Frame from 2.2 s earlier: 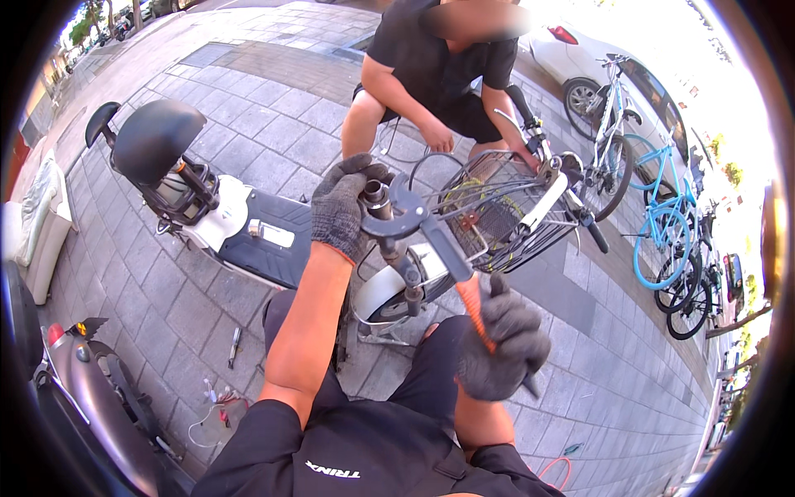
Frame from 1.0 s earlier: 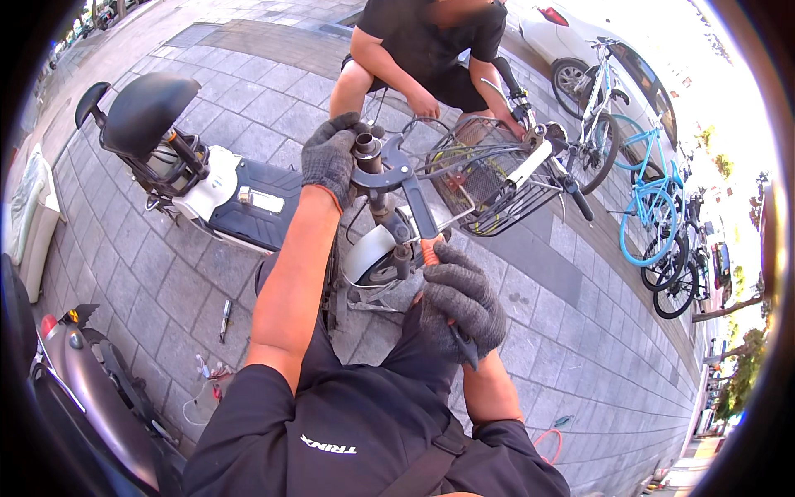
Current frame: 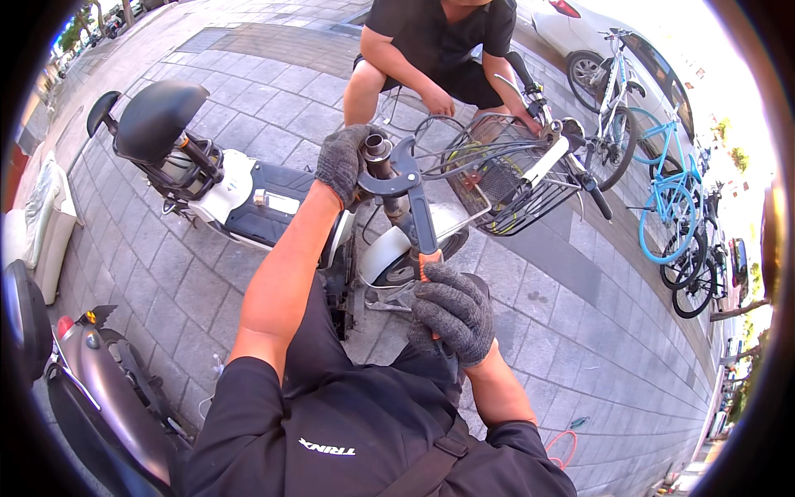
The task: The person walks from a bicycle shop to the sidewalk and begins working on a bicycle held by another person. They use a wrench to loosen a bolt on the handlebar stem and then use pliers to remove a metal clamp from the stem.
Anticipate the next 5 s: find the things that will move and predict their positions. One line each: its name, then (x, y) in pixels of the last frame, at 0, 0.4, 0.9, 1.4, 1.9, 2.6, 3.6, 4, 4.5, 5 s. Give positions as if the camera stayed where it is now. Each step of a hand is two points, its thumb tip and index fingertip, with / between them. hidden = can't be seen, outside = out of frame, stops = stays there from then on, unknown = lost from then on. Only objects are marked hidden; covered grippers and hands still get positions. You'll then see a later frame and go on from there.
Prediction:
orange-handled wrench: (425, 236) (443, 226) (478, 173) (497, 246) hidden hidden hidden hidden hidden hidden
silver locking pliers: (388, 306) (388, 306) (388, 306) (388, 306) (388, 306) (388, 306) (380, 311) (389, 315) (388, 249) (341, 217)
left hand: (368, 139)/(380, 136) (367, 136)/(373, 136) (361, 142)/(364, 138) (364, 191)/(358, 155) (277, 203)/(298, 193) (301, 235)/(319, 226) (369, 308)/(362, 302) (359, 313)/(352, 303) (406, 252)/(419, 236) (376, 211)/(408, 199)
right hand: (415, 323)/(420, 307) (446, 297)/(455, 291) (527, 194)/(529, 193) (574, 279)/(571, 258) (506, 356)/(508, 348) (518, 296)/(518, 294) (396, 319)/(397, 316) (401, 324)/(404, 322) (398, 310)/(408, 298) (450, 249)/(439, 263)

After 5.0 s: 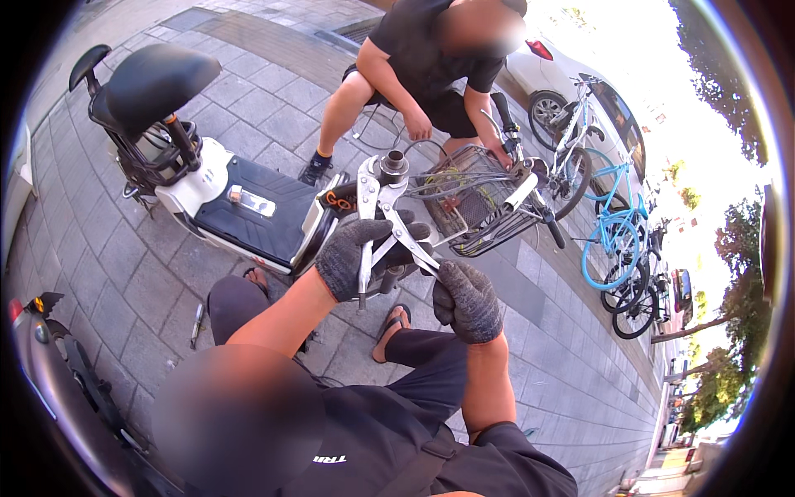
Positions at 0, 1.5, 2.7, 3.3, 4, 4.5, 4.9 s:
right hand: (450, 263)/(437, 275) (378, 298)/(345, 305) (361, 301)/(343, 302) (374, 303)/(354, 313) (363, 303)/(344, 310) stops

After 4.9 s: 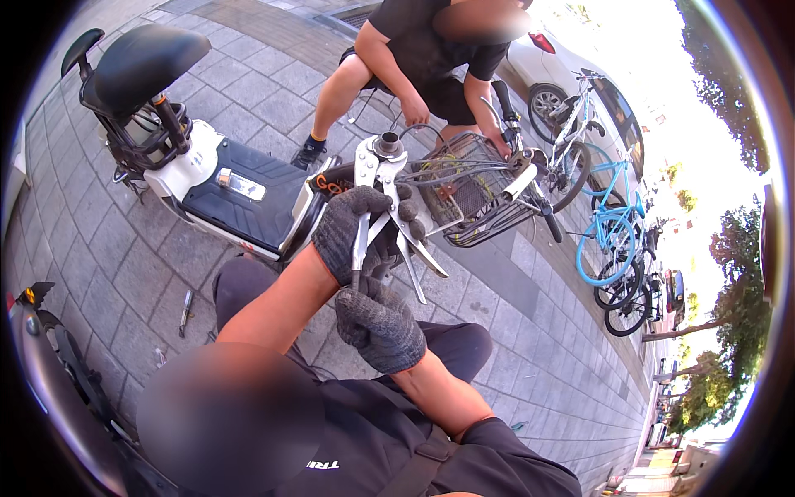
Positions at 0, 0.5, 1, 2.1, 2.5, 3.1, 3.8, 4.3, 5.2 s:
silver locking pliers: (381, 207) (380, 209) (382, 208) (383, 209) (383, 209) (382, 212) (366, 209) (362, 207) (412, 209)
left hand: (385, 203)/(407, 193) (385, 205)/(406, 193) (386, 202)/(409, 194) (386, 202)/(409, 193) (387, 199)/(408, 194) (384, 187)/(403, 196) (368, 193)/(393, 203) (366, 187)/(383, 183) (413, 189)/(429, 187)
right hand: (355, 293)/(335, 298) (353, 298)/(336, 299) (348, 298)/(336, 312) (357, 297)/(338, 304) (372, 308)/(341, 301) (434, 237)/(370, 240) (388, 279)/(356, 263) (371, 270)/(333, 250) (472, 255)/(425, 216)

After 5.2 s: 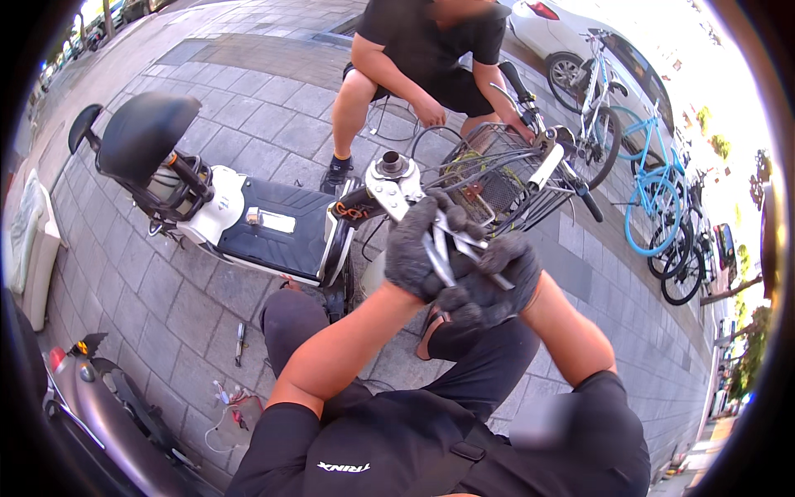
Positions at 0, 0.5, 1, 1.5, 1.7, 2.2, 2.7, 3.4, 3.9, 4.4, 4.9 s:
silver locking pliers: (425, 226) (358, 224) (421, 226) (343, 215) (361, 234) (371, 227) (418, 226) (415, 229) (339, 224) stops
left hand: (425, 203)/(442, 198) (363, 210)/(389, 215) (415, 208)/(432, 209) (333, 226)/(347, 199) (370, 211)/(396, 209) (384, 205)/(411, 215) (427, 219)/(446, 220) (421, 212)/(441, 212) (330, 227)/(356, 200) (332, 215)/(360, 191) (345, 204)/(369, 192)
right hand: (493, 267)/(439, 233) (342, 287)/(311, 264) (481, 274)/(433, 265) (312, 273)/(288, 243) (366, 291)/(339, 251) (381, 292)/(330, 260) (472, 258)/(412, 264) (462, 276)/(400, 256) (313, 272)/(293, 236) (329, 284)/(298, 232) (335, 270)/(308, 206)

